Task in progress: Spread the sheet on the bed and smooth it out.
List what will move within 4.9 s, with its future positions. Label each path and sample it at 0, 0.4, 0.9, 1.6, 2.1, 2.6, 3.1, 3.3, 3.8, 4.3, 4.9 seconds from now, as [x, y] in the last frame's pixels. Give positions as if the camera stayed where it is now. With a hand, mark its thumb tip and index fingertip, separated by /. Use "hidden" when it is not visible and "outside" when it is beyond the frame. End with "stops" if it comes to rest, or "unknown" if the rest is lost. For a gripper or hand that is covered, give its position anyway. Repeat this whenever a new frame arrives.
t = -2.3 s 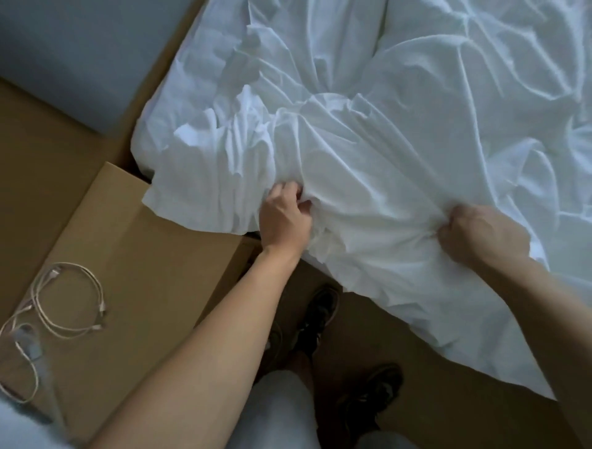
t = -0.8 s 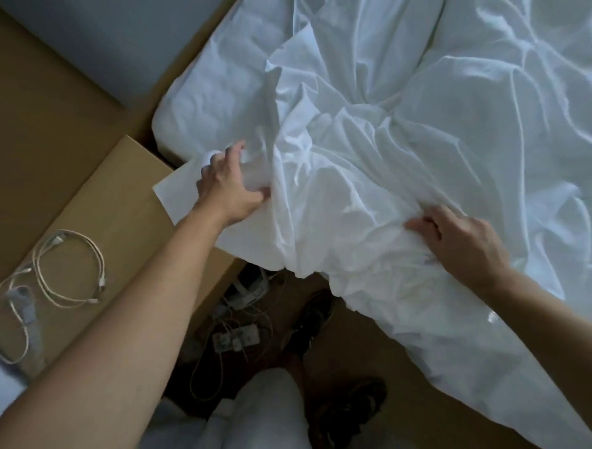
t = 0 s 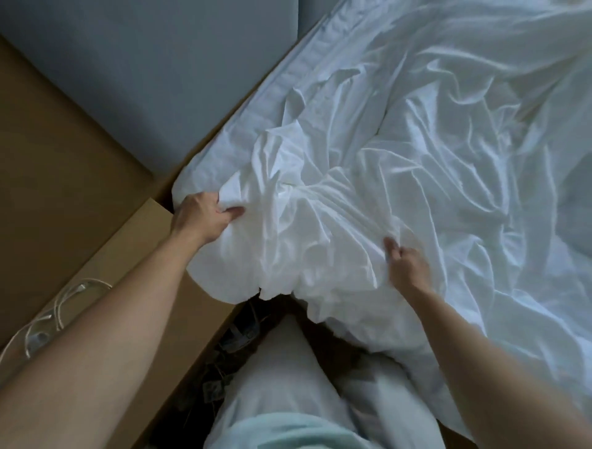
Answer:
white sheet (duvet cover): [435, 176] [448, 149] [465, 133] [446, 140] [423, 111] [434, 92] [505, 76] [538, 77] [542, 78] [538, 86] [537, 75]
left hand: [245, 207]/[222, 215] [269, 201]/[253, 209] [250, 173]/[242, 179] [236, 184]/[229, 193] [242, 185]/[236, 183] [223, 172]/[192, 176] [332, 114]/[317, 116] [367, 116]/[340, 116] [342, 148]/[336, 154] [329, 171]/[331, 176] [339, 126]/[318, 148]
right hand: [390, 240]/[387, 262] [394, 173]/[419, 178] [507, 269]/[510, 278] [499, 268]/[501, 276] [250, 215]/[250, 176] [308, 151]/[313, 151] [363, 120]/[355, 133] [372, 111]/[365, 145] [388, 108]/[351, 151] [343, 157]/[339, 167] [339, 129]/[334, 136]

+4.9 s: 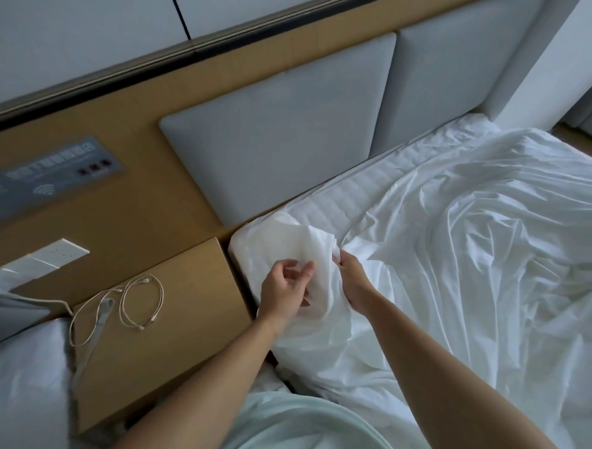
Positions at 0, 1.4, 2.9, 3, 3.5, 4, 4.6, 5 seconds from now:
white sheet (duvet cover): [472, 282] [475, 270] [473, 275] [468, 275] [461, 272] [464, 266] [463, 261] [465, 260]
left hand: [312, 261]/[300, 266] [328, 273]/[317, 276] [314, 279]/[299, 284] [312, 279]/[296, 284] [309, 277]/[290, 281] [316, 287]/[307, 293] [310, 252]/[301, 257] [309, 259]/[300, 262]
right hand: [325, 257]/[316, 262] [323, 283]/[320, 284] [349, 268]/[335, 261] [327, 277]/[321, 277] [316, 282]/[323, 279] [316, 269]/[315, 266] [345, 278]/[339, 280] [325, 266]/[312, 260]

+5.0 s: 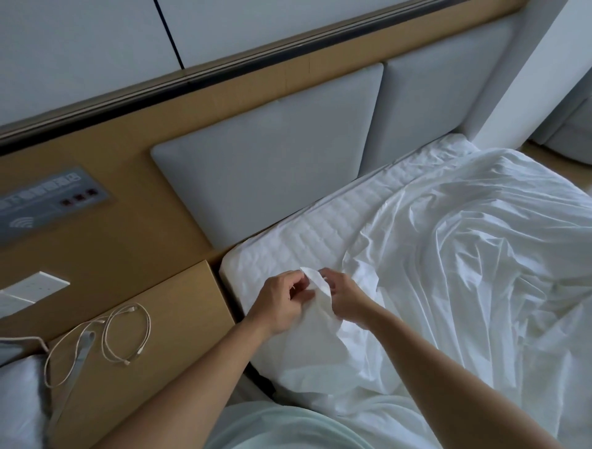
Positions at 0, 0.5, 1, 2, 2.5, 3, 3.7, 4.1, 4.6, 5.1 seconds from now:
white sheet (duvet cover): [467, 292] [460, 292] [463, 291] [463, 291] [461, 291] [439, 311] [409, 291] [402, 293] [436, 307] [453, 311]
left hand: [311, 291]/[302, 295] [310, 297]/[294, 294] [307, 315]/[286, 319] [305, 295]/[291, 297] [308, 305]/[304, 280] [253, 281]/[254, 264] [254, 330]/[279, 321] [313, 308]/[296, 316] [313, 325]/[317, 329] [311, 332]/[326, 332]
right hand: [326, 297]/[313, 290] [307, 297]/[300, 301] [302, 282]/[301, 289] [313, 299]/[314, 301] [303, 280]/[301, 283] [352, 337]/[361, 350] [294, 311]/[298, 316] [283, 310]/[279, 307] [366, 309]/[387, 329] [429, 380]/[442, 390]

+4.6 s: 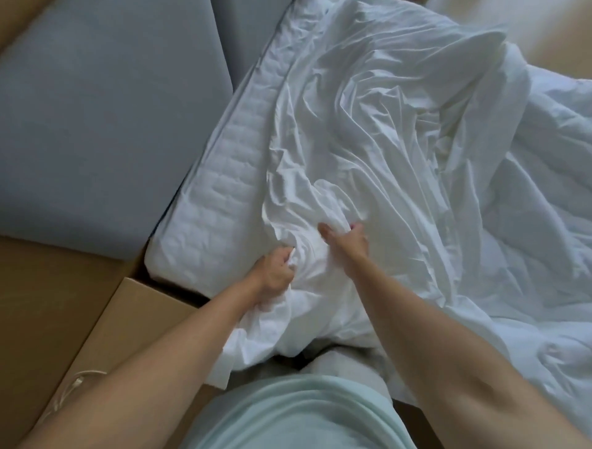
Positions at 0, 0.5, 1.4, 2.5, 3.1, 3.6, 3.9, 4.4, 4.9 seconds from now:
white sheet (duvet cover): [384, 185] [394, 180] [396, 168] [375, 155] [352, 156] [375, 153] [374, 154] [382, 157] [378, 180]
left hand: [289, 274]/[296, 274] [290, 279]/[302, 269] [334, 253]/[330, 244] [274, 205]/[276, 208] [285, 148]/[271, 147] [312, 156]/[304, 153] [285, 145]/[276, 147] [293, 136]/[288, 142] [326, 173]/[305, 157]
right hand: [323, 223]/[347, 229] [397, 247]/[408, 247] [339, 195]/[334, 207] [279, 182]/[276, 189] [340, 144]/[349, 164] [332, 152]/[349, 155] [394, 143]/[390, 161] [335, 149]/[340, 160] [351, 154]/[358, 173]

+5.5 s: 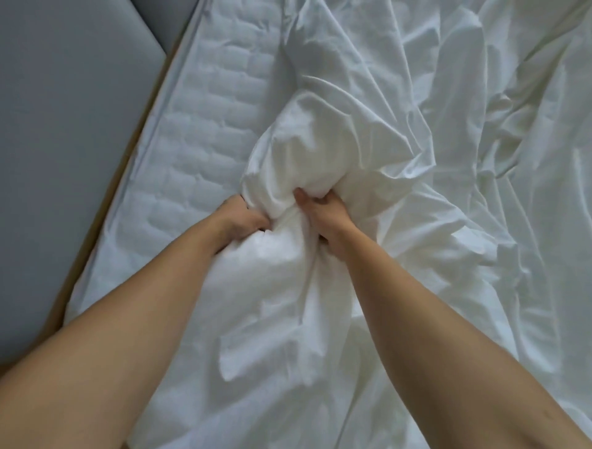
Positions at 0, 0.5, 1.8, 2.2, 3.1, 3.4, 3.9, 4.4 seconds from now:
white sheet (duvet cover): [398, 208] [362, 190] [345, 176] [337, 173] [334, 186] [336, 196] [330, 228] [371, 302]
left hand: [271, 229]/[264, 218] [252, 154]/[219, 149] [228, 201]/[239, 187] [228, 161]/[215, 144] [209, 170]/[203, 165] [196, 244]/[171, 196] [182, 333]/[151, 318] [329, 430]/[324, 374]
right hand: [296, 189]/[306, 185] [237, 207]/[253, 178] [240, 209]/[245, 220] [225, 162]/[248, 146] [241, 192]/[248, 223] [205, 221]/[204, 229] [204, 298]/[228, 268] [374, 394]/[420, 370]

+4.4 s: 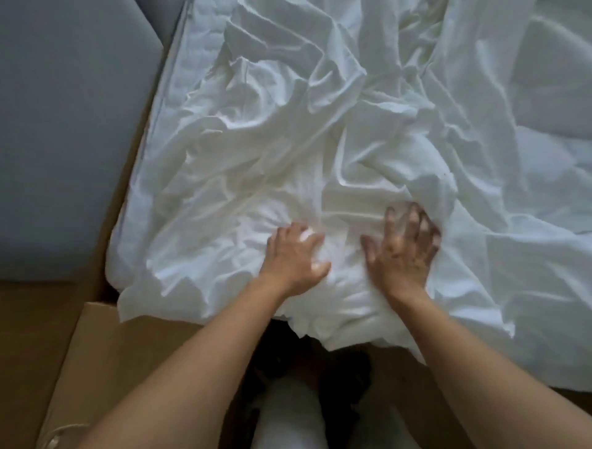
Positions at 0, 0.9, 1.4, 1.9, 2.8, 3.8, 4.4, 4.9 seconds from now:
white sheet (duvet cover): [342, 157] [392, 130] [414, 111] [506, 78] outside [527, 240] [565, 236] outside
white quilted duvet: [550, 120] [550, 120] [550, 120] [550, 120] outside outside outside outside
left hand: [330, 265]/[321, 232] [486, 208]/[461, 190] [500, 189]/[459, 180] outside outside [554, 293]/[547, 273] [548, 312]/[527, 258] outside
right hand: [363, 240]/[395, 211] [537, 208]/[577, 210] outside outside outside [572, 368]/[556, 330] outside outside

